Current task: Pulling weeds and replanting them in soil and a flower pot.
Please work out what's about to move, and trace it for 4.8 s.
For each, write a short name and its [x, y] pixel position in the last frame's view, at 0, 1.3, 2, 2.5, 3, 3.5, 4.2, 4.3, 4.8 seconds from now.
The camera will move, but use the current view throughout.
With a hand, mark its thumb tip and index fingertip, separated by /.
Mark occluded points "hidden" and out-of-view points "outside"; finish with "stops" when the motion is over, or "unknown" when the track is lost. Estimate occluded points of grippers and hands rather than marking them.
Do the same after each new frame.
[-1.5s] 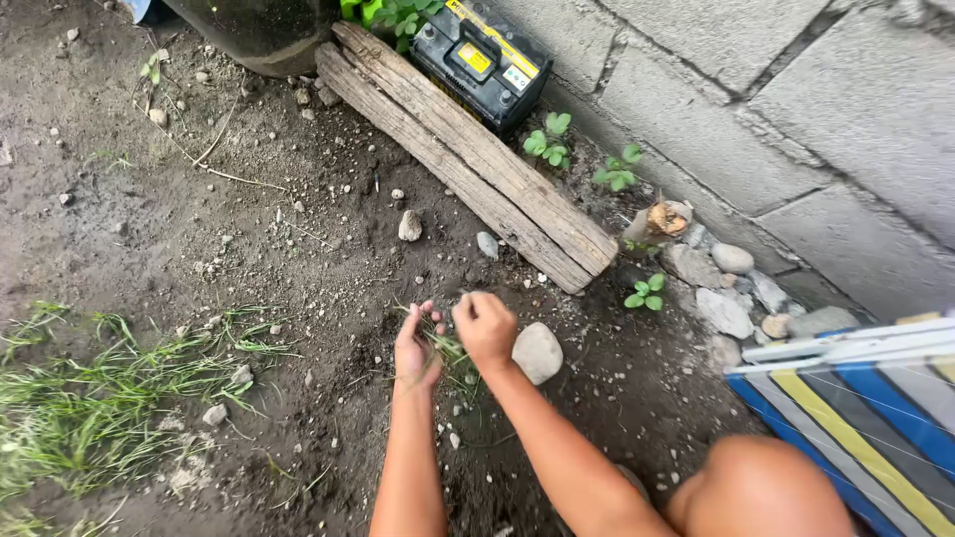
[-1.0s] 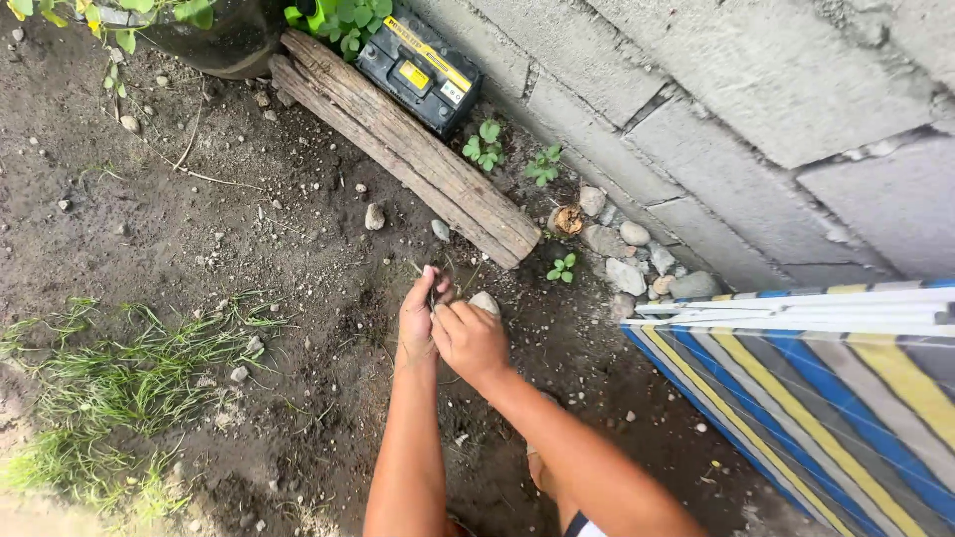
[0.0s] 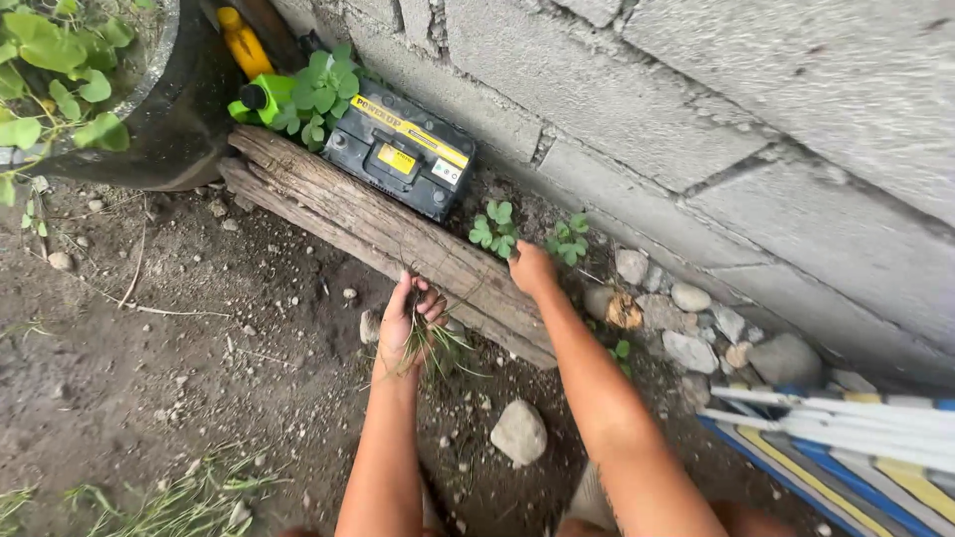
bunch of leafy weeds and grass: [430, 331] [446, 274] [456, 266] [459, 261] [445, 253] [505, 195] [660, 275] [593, 275] [504, 289]
small leafy weed: [494, 228] [428, 230] [439, 227] [443, 225] [429, 223] hidden hidden hidden hidden
small leafy weed: [569, 239] [569, 239] [569, 239] [580, 215] [555, 229] [617, 216] hidden hidden hidden
left hand: [402, 274]/[422, 288] [440, 254]/[456, 263] [455, 256]/[472, 267] [463, 256]/[478, 267] [450, 248]/[463, 256] [491, 201]/[513, 203] [670, 287]/[671, 300] [604, 281]/[608, 293] [515, 296]/[521, 306]
right hand: [510, 254]/[515, 244] [504, 257]/[506, 251] [513, 226]/[512, 231] [551, 220]/[560, 222] [507, 243]/[501, 234] [517, 219]/[518, 214] [716, 349]/[750, 365] [651, 323]/[668, 335] [566, 330]/[565, 335]

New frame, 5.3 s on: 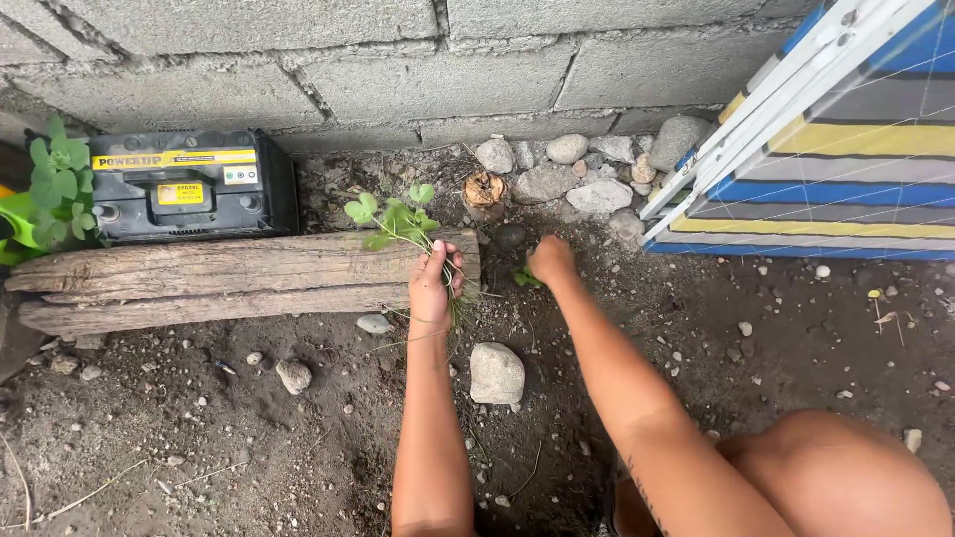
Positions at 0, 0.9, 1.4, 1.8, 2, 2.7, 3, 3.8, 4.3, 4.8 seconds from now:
bunch of leafy weeds and grass: [418, 239] [415, 278] [397, 266] [402, 261] [410, 260] [451, 137] [407, 84] hidden hidden outside
small round-leaved weed: [525, 276] [510, 284] [429, 296] [441, 307] [448, 313] [499, 206] [477, 191] hidden hidden hidden
left hand: [437, 244]/[449, 252] [436, 283]/[449, 290] [407, 275]/[423, 277] [403, 268]/[415, 270] [401, 257]/[419, 260] [424, 141]/[465, 151] [380, 100]/[439, 116] unknown
right hand: [529, 250]/[542, 249] [524, 267]/[524, 275] [429, 299]/[426, 294] [435, 292]/[432, 275] [517, 237]/[518, 240] [624, 110]/[630, 115] [480, 55]/[491, 60] unknown

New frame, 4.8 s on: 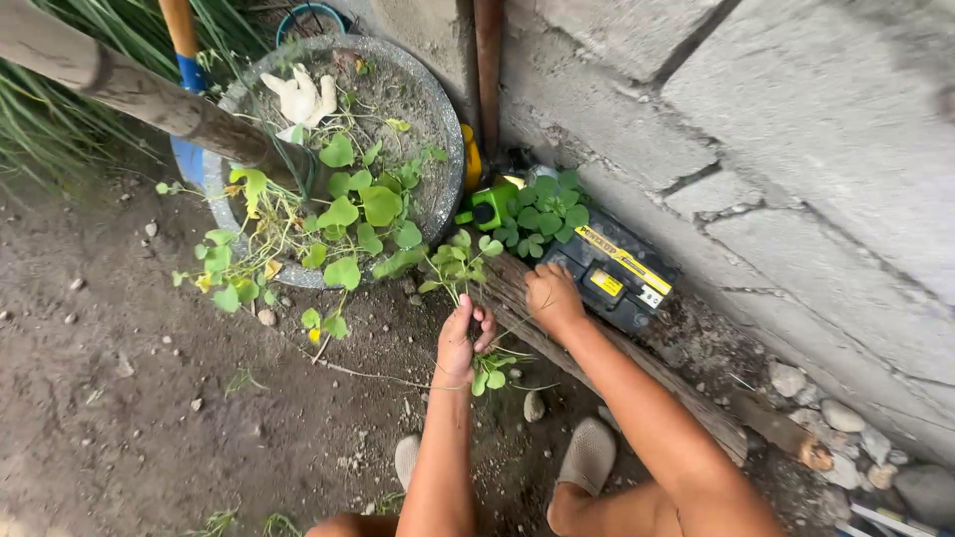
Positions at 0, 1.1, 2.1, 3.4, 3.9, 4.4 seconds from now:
bunch of leafy weeds and grass: [470, 298] [475, 292] [481, 281] [485, 275] [493, 280] [502, 285]
small round-leaved weed: [489, 373] [480, 351] [484, 346] hidden hidden hidden
large dark-green leafy weed: [548, 209] [563, 231] [580, 230] [487, 288] hidden hidden
left hand: [460, 297]/[477, 316] [472, 286]/[482, 305] [489, 284]/[498, 291] [487, 279]/[496, 285] [492, 283]/[502, 290] [501, 289]/[510, 297]
right hand: [527, 289]/[530, 284] [545, 230]/[542, 227] [555, 226]/[561, 224] [545, 243]/[544, 243] [567, 257]/[563, 258] [565, 255]/[568, 259]

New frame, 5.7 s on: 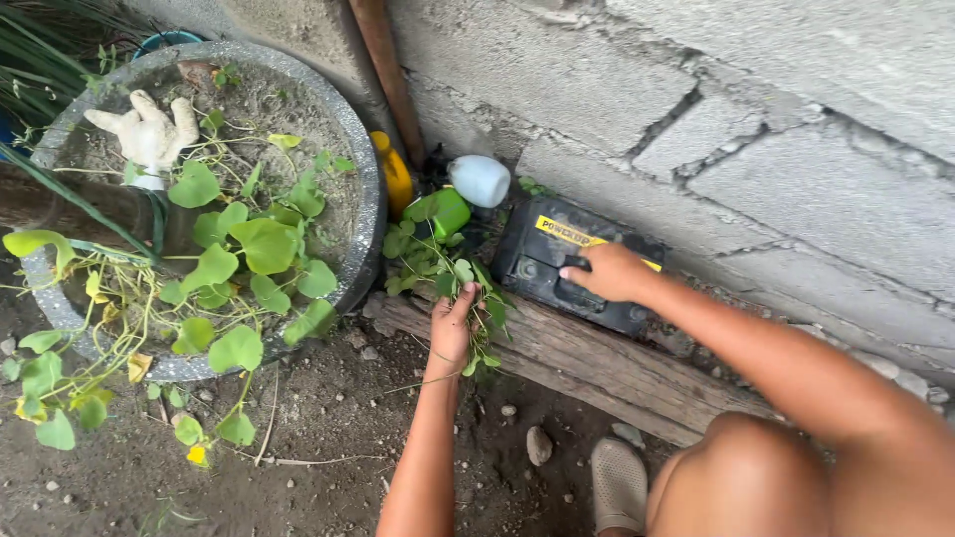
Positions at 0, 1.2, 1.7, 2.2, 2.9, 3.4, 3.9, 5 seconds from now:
bunch of leafy weeds and grass: [454, 283] [466, 300] [458, 297] [449, 284] [441, 288] [423, 281] [389, 330] [256, 380]
black car battery with yellow label: [579, 268] [643, 288] stops
vine with heart-shaped leaves and yellow flower: [134, 336] [134, 336] [134, 336] [134, 336] [134, 336] [134, 336] [134, 336] [155, 331]
left hand: [468, 285]/[477, 289] [479, 313]/[492, 321] [466, 302]/[477, 305] [447, 291]/[454, 292] [437, 297]/[452, 306] [426, 299]/[432, 296] [379, 318]/[396, 325] [249, 374]/[268, 369]
right hand: [564, 276]/[587, 267] [512, 252]/[507, 244] [502, 233]/[505, 239] [500, 264]/[502, 261] [536, 206]/[536, 211] [437, 323]/[445, 321] [346, 266]/[363, 244] [284, 303]/[291, 306]

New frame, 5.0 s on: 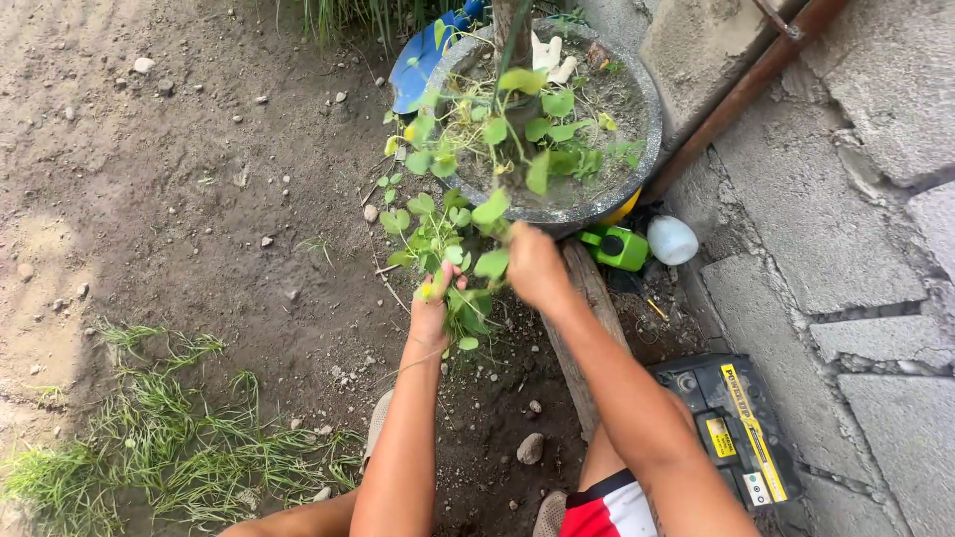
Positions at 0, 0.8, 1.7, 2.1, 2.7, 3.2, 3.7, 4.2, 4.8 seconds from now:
bunch of leafy weeds and grass: [445, 272] [417, 245] [409, 216] [412, 204] [420, 213] [370, 177] [314, 193] [394, 197] [400, 191]
vine with heart-shaped leaves and yellow flower: [470, 194] [432, 200] [385, 224] [408, 235] [413, 228] [371, 210] [352, 227] [392, 223] [406, 206]
left hand: [447, 264]/[454, 271] [430, 242]/[440, 235] [412, 225]/[425, 229] [417, 220]/[428, 224] [423, 214]/[433, 222] [359, 166]/[388, 177] [336, 199]/[342, 199] [393, 174]/[397, 184] [392, 168]/[395, 181]
right hand: [516, 238]/[512, 243] [454, 265]/[447, 251] [493, 162]/[527, 134] [524, 179]/[530, 182] [514, 172]/[517, 179] [388, 153]/[395, 152] [290, 195]/[300, 168] [446, 170]/[448, 159] [500, 154]/[506, 149]

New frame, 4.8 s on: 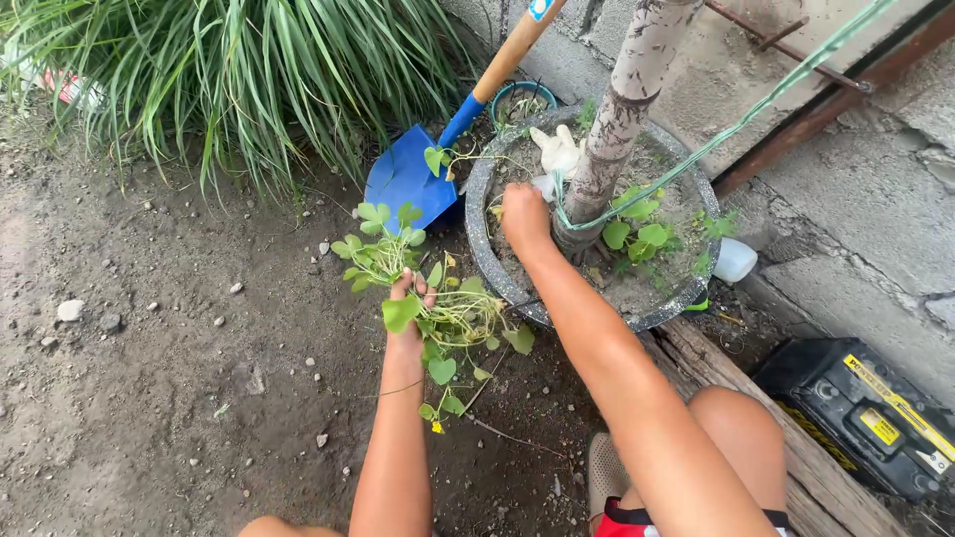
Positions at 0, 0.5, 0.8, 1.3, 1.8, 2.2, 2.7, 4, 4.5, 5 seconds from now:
bunch of leafy weeds and grass: [421, 291] [409, 280] [431, 290] [436, 290] [443, 290] [438, 281] [416, 273] [431, 296] [421, 315] [465, 324]
vine with heart-shaped leaves and yellow flower: [455, 325] [459, 325] [465, 319] [467, 317] [473, 318] [469, 313] [453, 332] [468, 323] [457, 354] [493, 393]
thin vine sprig with few leaves: [443, 158] [443, 158] [443, 158] [443, 158] [444, 131] [428, 165] [388, 200] hidden hidden hidden
left hand: [405, 271]/[411, 282] [402, 261]/[420, 262] [410, 267]/[418, 274] [418, 271]/[425, 278] [429, 267]/[435, 276] [425, 261]/[433, 269] [418, 261]/[432, 266] [423, 280]/[430, 285] [416, 298]/[421, 294] [475, 323]/[483, 310]
right hand: [506, 207]/[510, 200] [424, 307]/[411, 264] [490, 195]/[497, 166] [515, 141]/[524, 124] [510, 161]/[517, 148] [521, 173]/[519, 183] [436, 284]/[435, 278] [543, 126]/[545, 133] [437, 272]/[435, 275] [498, 345]/[501, 316]

